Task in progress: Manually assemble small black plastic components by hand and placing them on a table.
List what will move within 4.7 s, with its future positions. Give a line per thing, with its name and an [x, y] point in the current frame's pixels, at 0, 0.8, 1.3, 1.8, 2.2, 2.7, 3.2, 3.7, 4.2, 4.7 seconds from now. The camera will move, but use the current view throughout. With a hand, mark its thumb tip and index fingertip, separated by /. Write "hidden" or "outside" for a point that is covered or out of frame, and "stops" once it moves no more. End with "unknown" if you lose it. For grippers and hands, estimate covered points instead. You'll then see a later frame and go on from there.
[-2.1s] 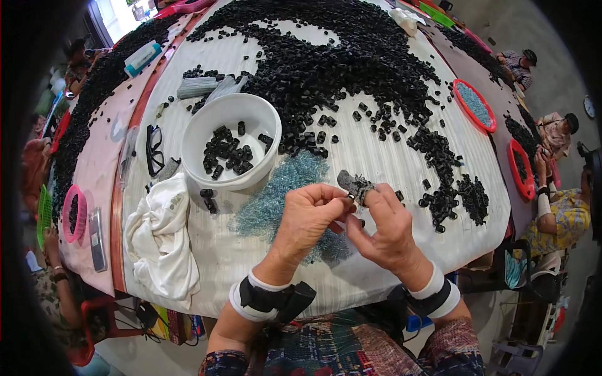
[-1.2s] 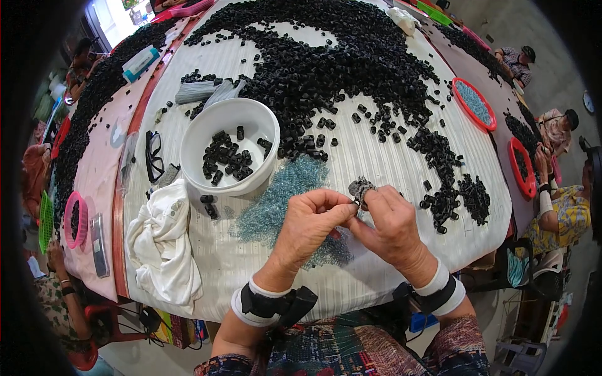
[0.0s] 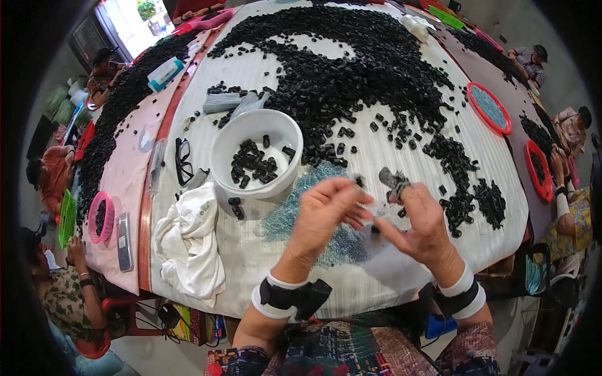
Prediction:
left hand: [356, 195]/[361, 198] [288, 160]/[313, 155] [369, 209]/[369, 200] [370, 206]/[370, 205] [363, 195]/[368, 203] [364, 201]/[364, 197] [366, 208]/[365, 201] [359, 196]/[364, 184] [362, 202]/[364, 191] [369, 208]/[372, 199]
right hand: [382, 217]/[397, 200] [391, 214]/[381, 203] [388, 212]/[384, 197] [388, 203]/[387, 187] [393, 200]/[388, 181] [374, 213]/[374, 194] [373, 204]/[372, 186] [385, 198]/[389, 182] [383, 195]/[388, 181] [387, 204]/[388, 197]

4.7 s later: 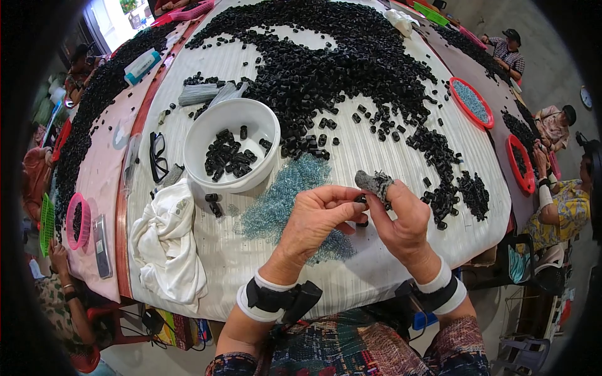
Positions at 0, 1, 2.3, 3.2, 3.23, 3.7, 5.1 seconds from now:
small black plastic cap: [361, 199] [337, 175] [337, 181] [348, 190] [349, 190] [355, 191] [356, 195]
left hand: [358, 203]/[359, 194] [336, 181]/[334, 173] [335, 187]/[334, 179] [346, 196]/[345, 187] [348, 197]/[345, 187] [356, 198]/[353, 189] [351, 199]/[354, 197]
right hand: [375, 198]/[377, 191] [379, 213]/[373, 203] [407, 193]/[407, 187] [388, 191]/[385, 178] [387, 189]/[386, 174] [369, 186]/[371, 167] [348, 214]/[364, 191]

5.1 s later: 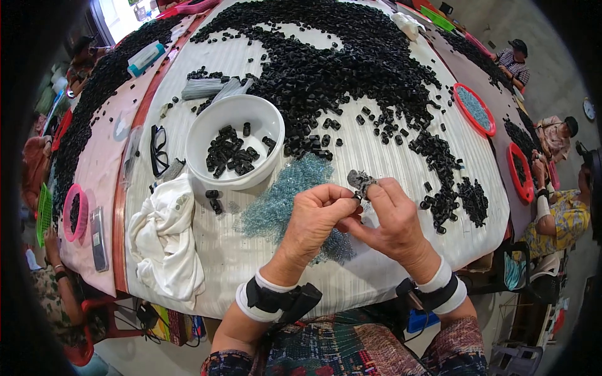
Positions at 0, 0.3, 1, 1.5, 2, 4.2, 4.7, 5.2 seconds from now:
small black plastic cap: [357, 196] [358, 203] [360, 214] [365, 212] [234, 135] hidden hidden hidden
left hand: [353, 200]/[355, 199] [355, 204]/[356, 204] [358, 210]/[358, 211] [362, 214]/[364, 220] [224, 147]/[244, 142] [349, 196]/[350, 184] [358, 204]/[359, 193] [357, 205]/[357, 197]
right hand: [349, 215]/[366, 193] [354, 217]/[368, 201] [359, 219]/[371, 214] [365, 222]/[379, 212] [403, 209]/[405, 198] [379, 199]/[383, 183] [376, 192]/[378, 182] [375, 203]/[375, 193]

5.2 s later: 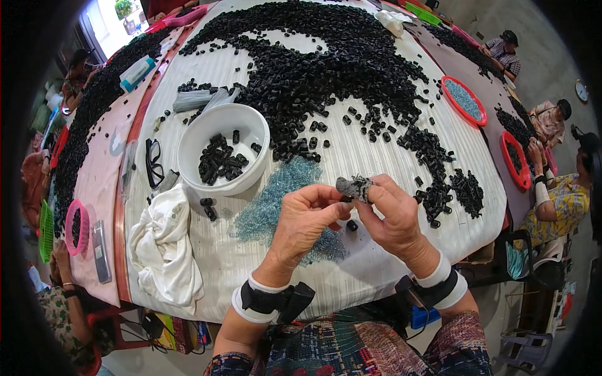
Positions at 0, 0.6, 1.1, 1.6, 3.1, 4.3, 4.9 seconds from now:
small black plastic cap: [346, 199] [343, 195] [341, 198] [335, 195] [330, 189] [345, 196] [347, 198]
handful of black plastic caps: hidden [361, 123] [364, 122] [334, 152] [368, 204] hidden hidden
left hand: [345, 204]/[345, 197] [343, 203]/[340, 195] [340, 204]/[338, 197] [333, 202]/[331, 194] [330, 194]/[327, 189] [345, 200]/[344, 196] [344, 202]/[345, 201]
right hand: [362, 201]/[361, 191] [356, 153]/[353, 137] [360, 123]/[368, 110] [333, 161]/[330, 145] [369, 178]/[364, 172] [359, 194]/[361, 187] [363, 200]/[360, 193]

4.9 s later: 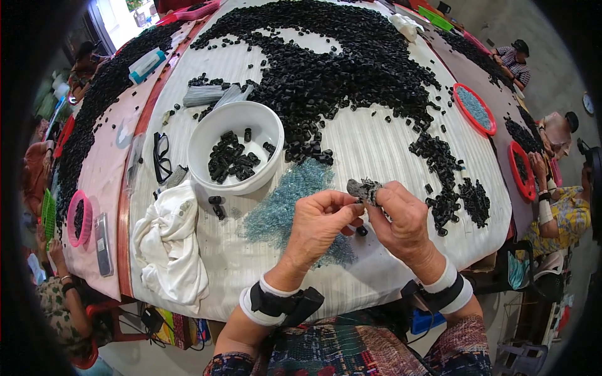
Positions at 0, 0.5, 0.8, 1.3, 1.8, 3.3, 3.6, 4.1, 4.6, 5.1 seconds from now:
small black plastic cap: [359, 202] [356, 203] [357, 204] [360, 210] hidden [328, 189] [252, 149] hidden hidden hidden
left hand: [356, 205]/[357, 204] [350, 203]/[353, 204] [353, 207]/[354, 207] [354, 207]/[356, 210] [345, 211]/[344, 214] [313, 185]/[319, 187] [240, 152]/[251, 144] [213, 158]/[228, 149] [236, 157]/[255, 140] [313, 176]/[319, 170]
right hand: [376, 204]/[373, 197] [351, 219]/[362, 196] [355, 219]/[366, 205] [358, 217]/[370, 213] [346, 221]/[363, 208] [351, 217]/[366, 198] [373, 206]/[385, 200] [385, 214]/[394, 215] [427, 206]/[431, 203] [400, 205]/[397, 197]

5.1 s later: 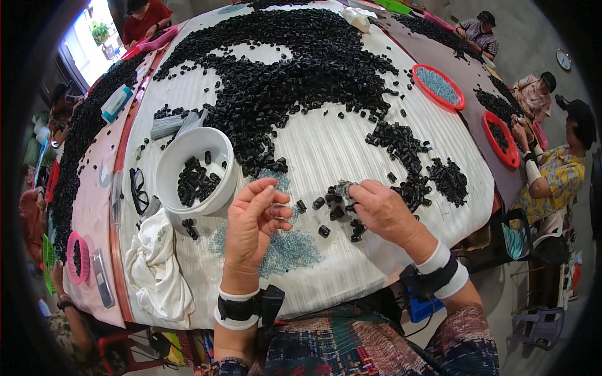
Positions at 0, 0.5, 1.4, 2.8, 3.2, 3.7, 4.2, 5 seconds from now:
small black plastic cap: hidden hidden hidden [328, 219] [306, 211] [295, 196] stops
left hand: [264, 188]/[271, 181] [269, 189]/[273, 184] [277, 191]/[281, 186] [310, 211]/[315, 207] [300, 207]/[303, 201] [285, 196]/[285, 193] [282, 193]/[284, 186] [289, 198]/[289, 189]
right hand: [363, 200]/[357, 193] [345, 187]/[339, 178] [334, 194]/[325, 181] [336, 227]/[342, 204] [343, 205]/[341, 178] [352, 203]/[344, 190] [345, 198]/[341, 193] [326, 202]/[318, 185]

